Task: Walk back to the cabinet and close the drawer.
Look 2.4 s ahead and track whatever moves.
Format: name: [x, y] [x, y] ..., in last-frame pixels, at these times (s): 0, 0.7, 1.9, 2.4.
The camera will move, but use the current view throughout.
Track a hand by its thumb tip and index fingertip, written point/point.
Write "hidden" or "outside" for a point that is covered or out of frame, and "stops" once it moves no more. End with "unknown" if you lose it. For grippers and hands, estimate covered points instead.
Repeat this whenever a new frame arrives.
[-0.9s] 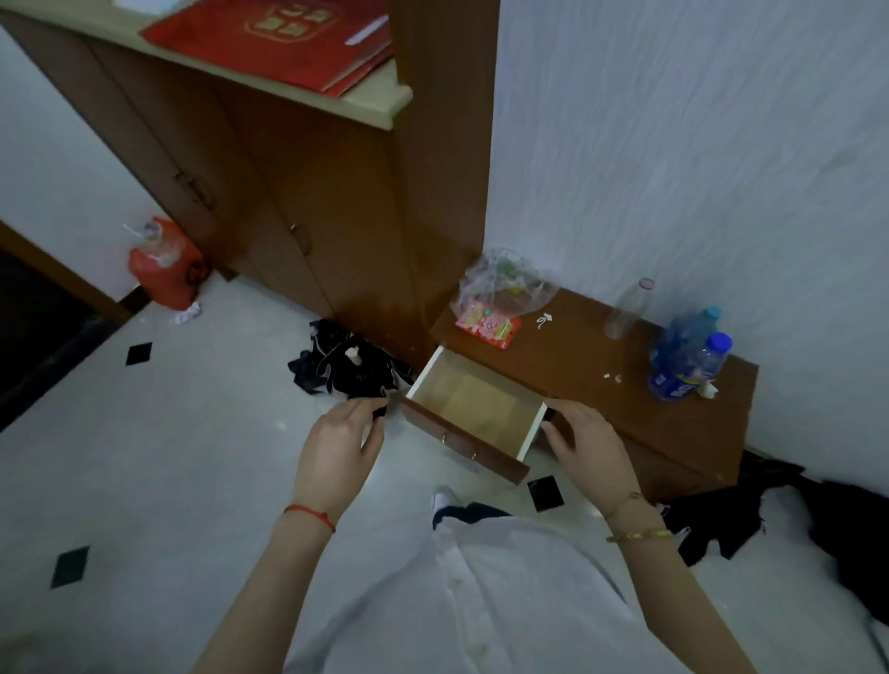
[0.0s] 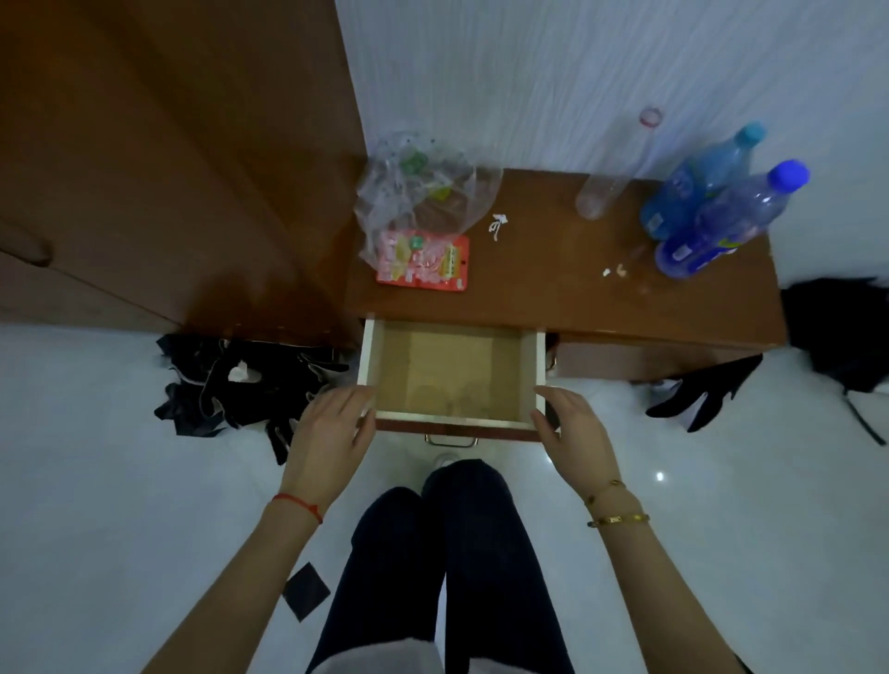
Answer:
wooden drawer with metal handle: [451, 382] [448, 390] [452, 355] [451, 356]
left hand: [370, 411]/[373, 396] [399, 428]/[391, 409] [406, 338]/[383, 312] [402, 337]/[387, 311]
right hand: [535, 414]/[537, 393] [491, 433]/[506, 413] [504, 342]/[533, 323] [506, 346]/[528, 325]

